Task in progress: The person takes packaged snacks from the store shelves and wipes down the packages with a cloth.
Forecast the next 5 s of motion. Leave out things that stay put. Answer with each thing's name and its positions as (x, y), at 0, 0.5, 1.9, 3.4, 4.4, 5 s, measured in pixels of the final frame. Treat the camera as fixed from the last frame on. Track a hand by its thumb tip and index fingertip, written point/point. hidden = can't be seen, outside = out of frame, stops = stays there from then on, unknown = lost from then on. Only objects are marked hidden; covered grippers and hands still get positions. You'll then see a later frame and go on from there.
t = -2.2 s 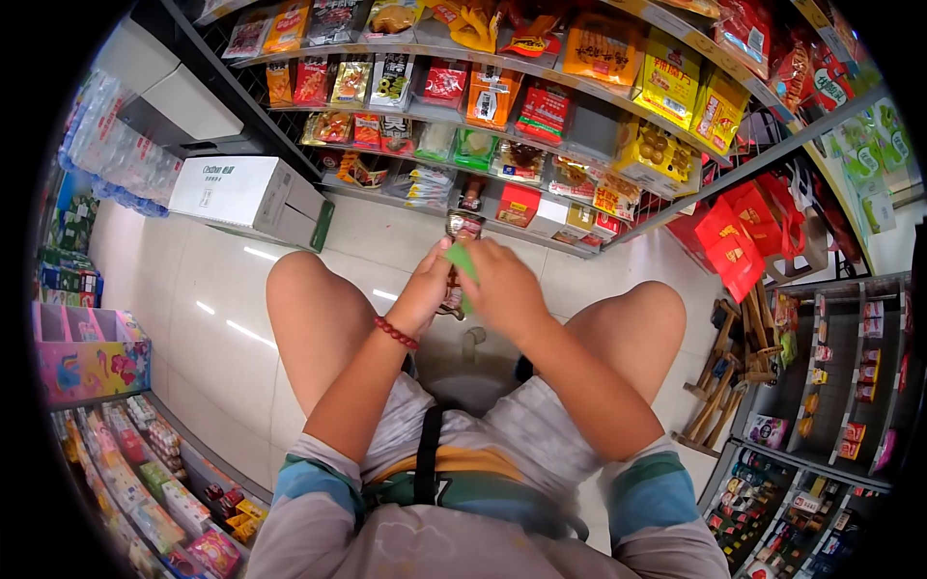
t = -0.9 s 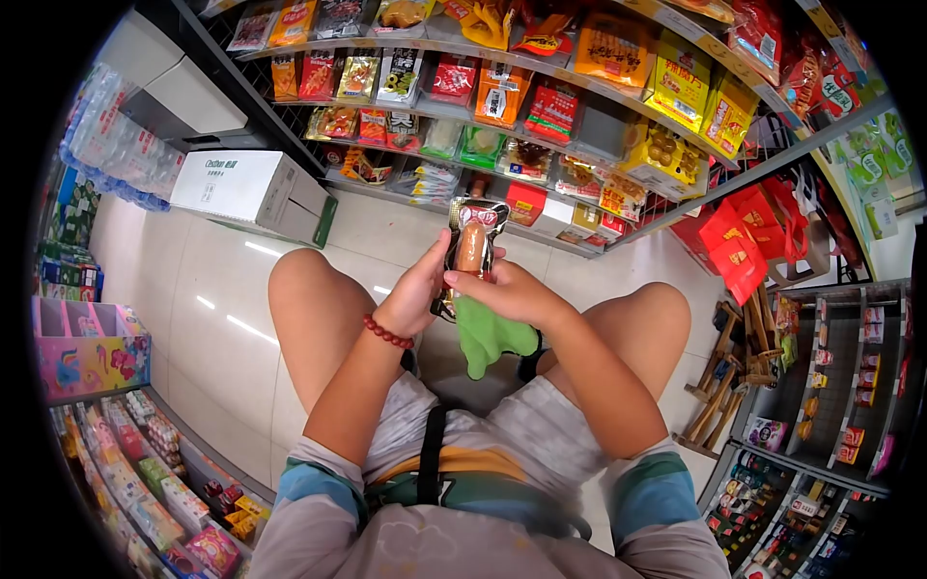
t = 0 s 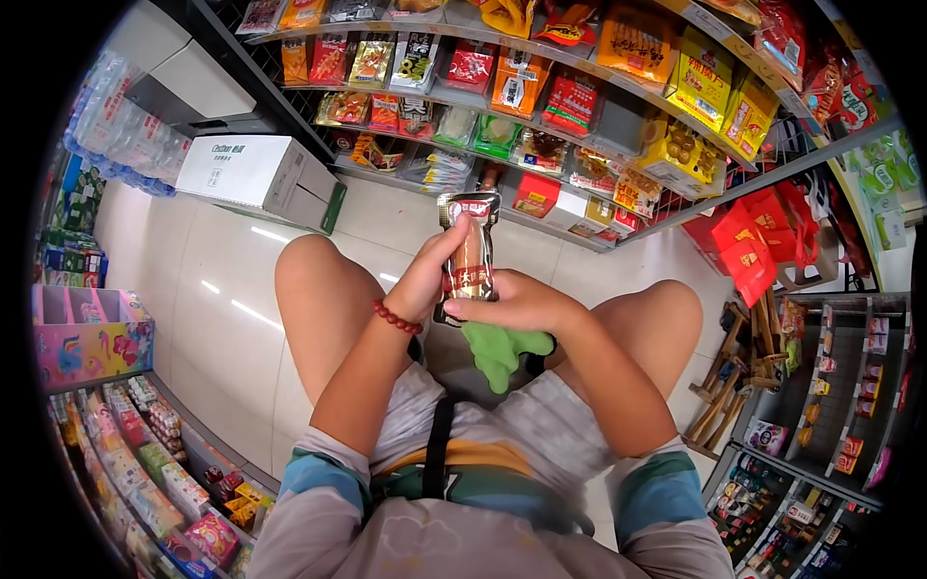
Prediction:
sausage in black and gold packet: (468, 256) (470, 260) (451, 236) (466, 203) (473, 202) (481, 194)
green cleaning cloth: (501, 350) (506, 355) (472, 324) (474, 315) (484, 312) (490, 310)
left hand: (460, 217)/(483, 245) (461, 229)/(483, 250) (430, 204)/(460, 215) (447, 222)/(462, 222) (448, 214)/(460, 219) (462, 232)/(468, 240)
right hand: (451, 309)/(449, 308) (457, 321)/(456, 311) (445, 301)/(457, 283) (496, 231)/(472, 241) (508, 249)/(483, 242) (514, 240)/(489, 231)

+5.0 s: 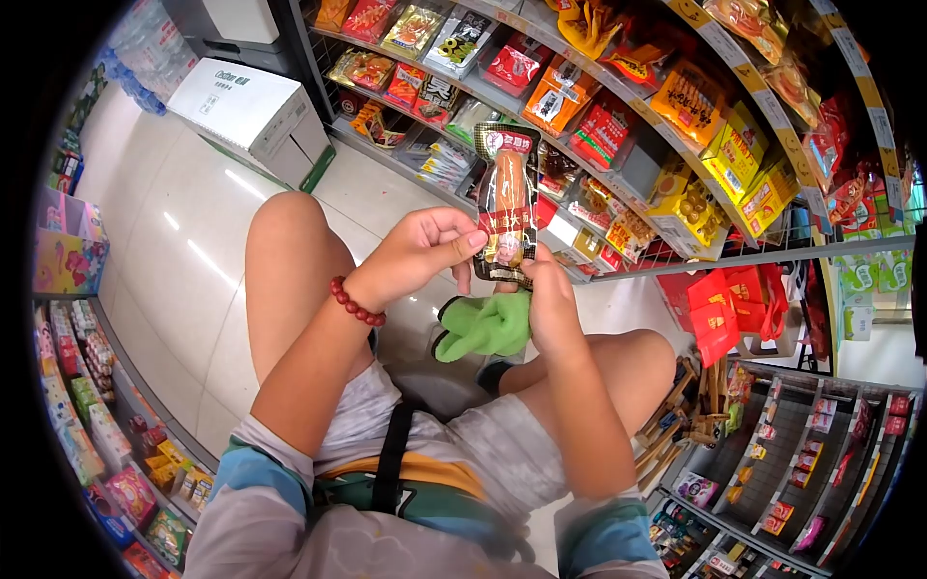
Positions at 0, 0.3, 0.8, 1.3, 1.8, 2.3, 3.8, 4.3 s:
sausage in black and gold packet: (507, 203) (507, 201) (449, 222) (484, 190) (488, 206) (502, 228) (522, 313) (508, 330)
green cleaning cloth: (482, 327) (486, 328) (470, 327) (497, 326) (483, 355) (490, 375) (563, 321) (544, 341)
left hand: (480, 239)/(481, 248) (480, 236)/(480, 249) (452, 191)/(479, 176) (456, 193)/(477, 173) (463, 224)/(453, 167) (474, 246)/(466, 186) (526, 290)/(541, 286) (521, 301)/(527, 292)
right hand: (527, 259)/(501, 243) (529, 259)/(506, 243) (448, 307)/(472, 252) (502, 276)/(505, 262) (500, 296)/(489, 284) (511, 318)/(500, 302) (545, 350)/(567, 316) (544, 326)/(559, 305)

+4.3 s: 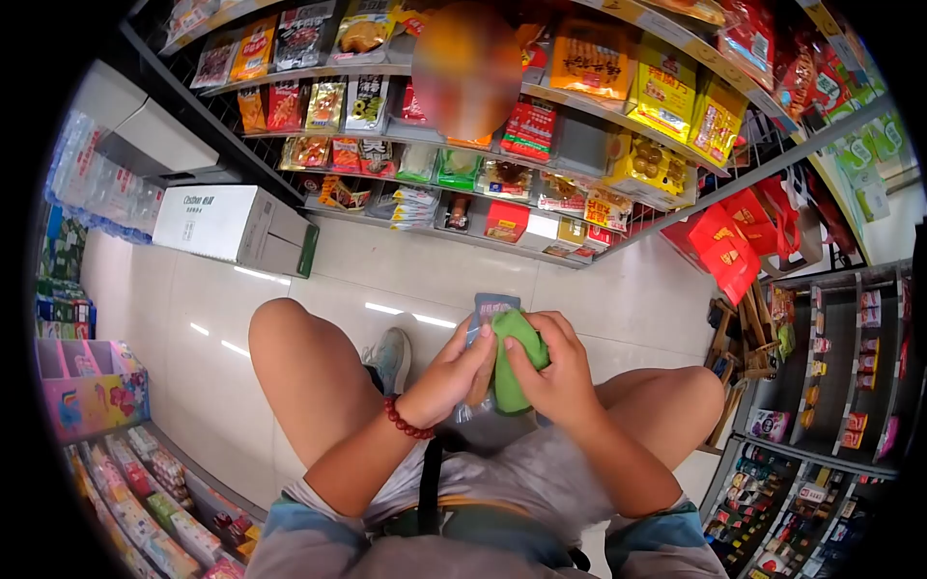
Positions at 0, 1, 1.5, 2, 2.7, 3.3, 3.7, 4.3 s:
sausage in black and gold packet: (487, 355) (489, 338) (473, 331) (493, 346) (481, 368) (468, 319) (466, 329) (488, 340)
green cleaning cloth: (516, 358) (508, 411) (487, 443) (502, 402) (501, 368) (478, 371) (486, 375) (520, 418)
left hand: (485, 327)/(498, 313) (485, 320)/(509, 318) (476, 345)/(469, 313) (494, 374)/(489, 342) (486, 340)/(505, 328) (452, 291)/(475, 283) (446, 293)/(477, 287) (468, 299)/(510, 294)
right hand: (511, 344)/(521, 320) (506, 373)/(501, 358) (479, 402)/(479, 377) (491, 376)/(495, 368) (496, 374)/(500, 350) (477, 387)/(477, 363) (490, 386)/(483, 371) (476, 369)/(474, 364)

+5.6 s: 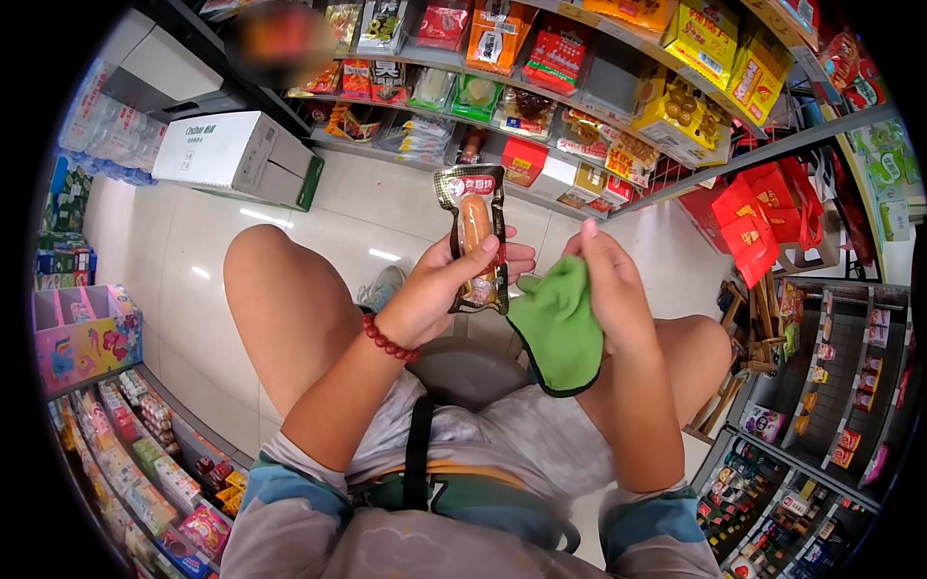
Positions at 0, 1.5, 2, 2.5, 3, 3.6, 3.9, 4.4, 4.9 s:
sausage in black and gold packet: (477, 239) (487, 247) (488, 231) (464, 239) (444, 227) (437, 206) (456, 189) (454, 148) (463, 143)
green cleaning cloth: (559, 324) (516, 256) (494, 307) (524, 246) (457, 305) (434, 294) (379, 296) (397, 312) (402, 315)
left hand: (490, 237)/(514, 231) (491, 255)/(501, 235) (489, 229)/(503, 227) (471, 237)/(497, 237) (436, 207)/(465, 227) (413, 190)/(444, 215) (455, 258)/(442, 261) (453, 296)/(444, 294) (455, 312)/(453, 302)
right hand: (582, 225)/(565, 254) (513, 262)/(527, 243) (497, 270)/(496, 257) (552, 225)/(549, 219) (483, 246)/(481, 246) (452, 237)/(452, 242) (458, 190)/(459, 203) (445, 151)/(464, 161) (456, 144)/(462, 146)

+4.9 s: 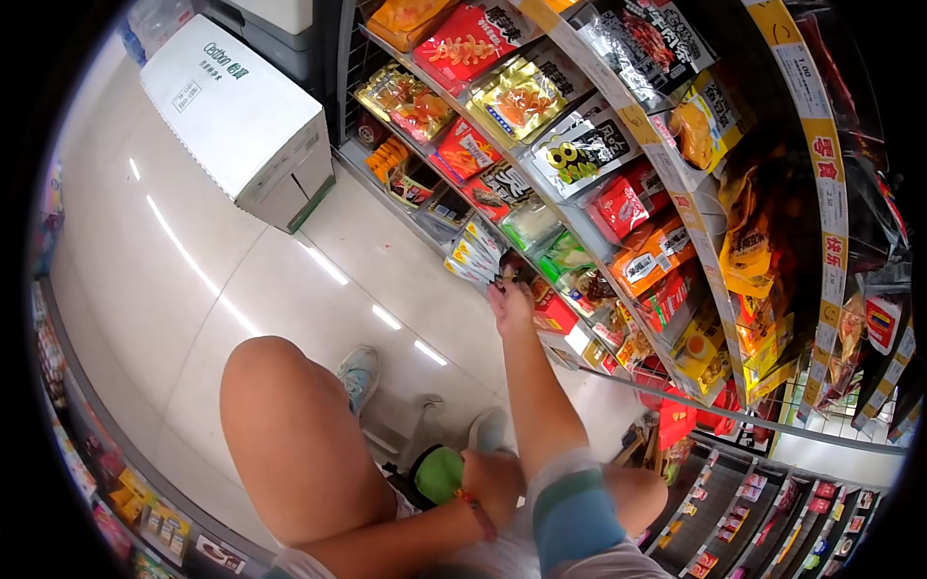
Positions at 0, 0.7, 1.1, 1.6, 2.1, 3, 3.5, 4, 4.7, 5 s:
green cleaning cloth: (437, 473) (480, 533) (493, 554) (519, 540) (518, 517) (529, 506) (533, 506) (544, 520) (543, 567) (538, 571)
left hand: (501, 491)/(499, 480) (549, 523)/(534, 512) (552, 557)/(546, 536) (572, 506)/(555, 511) (560, 473)/(554, 480) (566, 453)/(569, 473) (573, 458)/(567, 476) (586, 474)/(583, 488) (575, 515)/(568, 533) (565, 520)/(560, 539)
right hand: (507, 276)/(506, 275) (524, 477)/(509, 468) (532, 506)/(517, 493) (551, 507)/(545, 487) (554, 500)/(562, 473) (558, 477)/(562, 447) (567, 474)/(566, 452) (582, 488)/(577, 469) (584, 546)/(586, 533) (571, 555)/(568, 542)

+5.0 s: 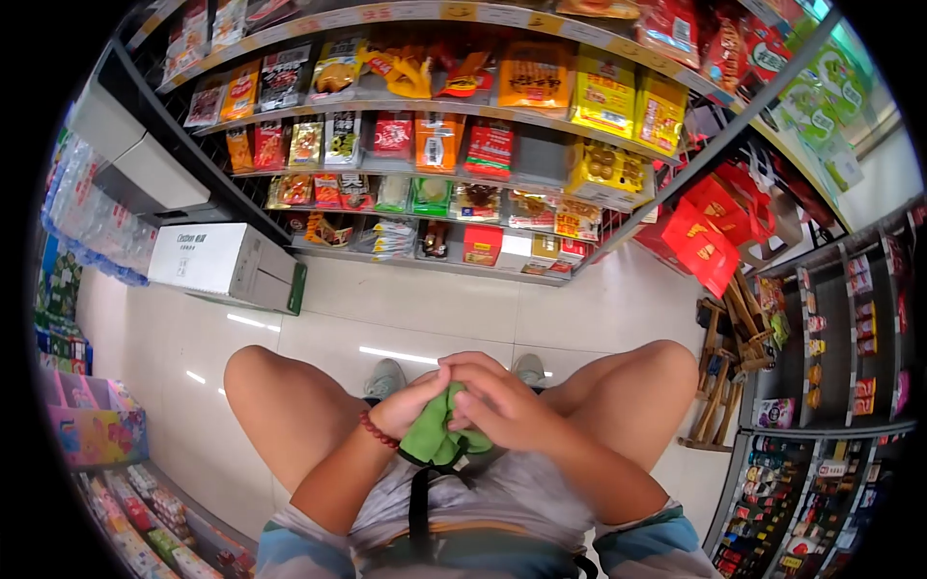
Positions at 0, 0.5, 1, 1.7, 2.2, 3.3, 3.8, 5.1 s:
green cleaning cloth: (440, 431) (454, 425) (468, 418) (469, 405) (482, 386) (471, 357) (472, 373) (420, 421)
lotus root snack packet with yellow label: (532, 211) (532, 211) (532, 211) (532, 211) (532, 211) (532, 211) (562, 212) (479, 368)
left hand: (440, 360)/(473, 395) (456, 363)/(490, 397) (477, 358)/(505, 393) (492, 351)/(516, 384) (512, 340)/(530, 371) (502, 315)/(518, 338) (506, 328)/(521, 354) (457, 365)/(474, 358)
right hand: (458, 398)/(445, 380) (514, 357)/(513, 350) (530, 352)/(528, 347) (507, 321)/(505, 315) (546, 237)/(554, 243) (552, 201)/(561, 183) (559, 234)/(566, 219) (556, 335)/(550, 322)

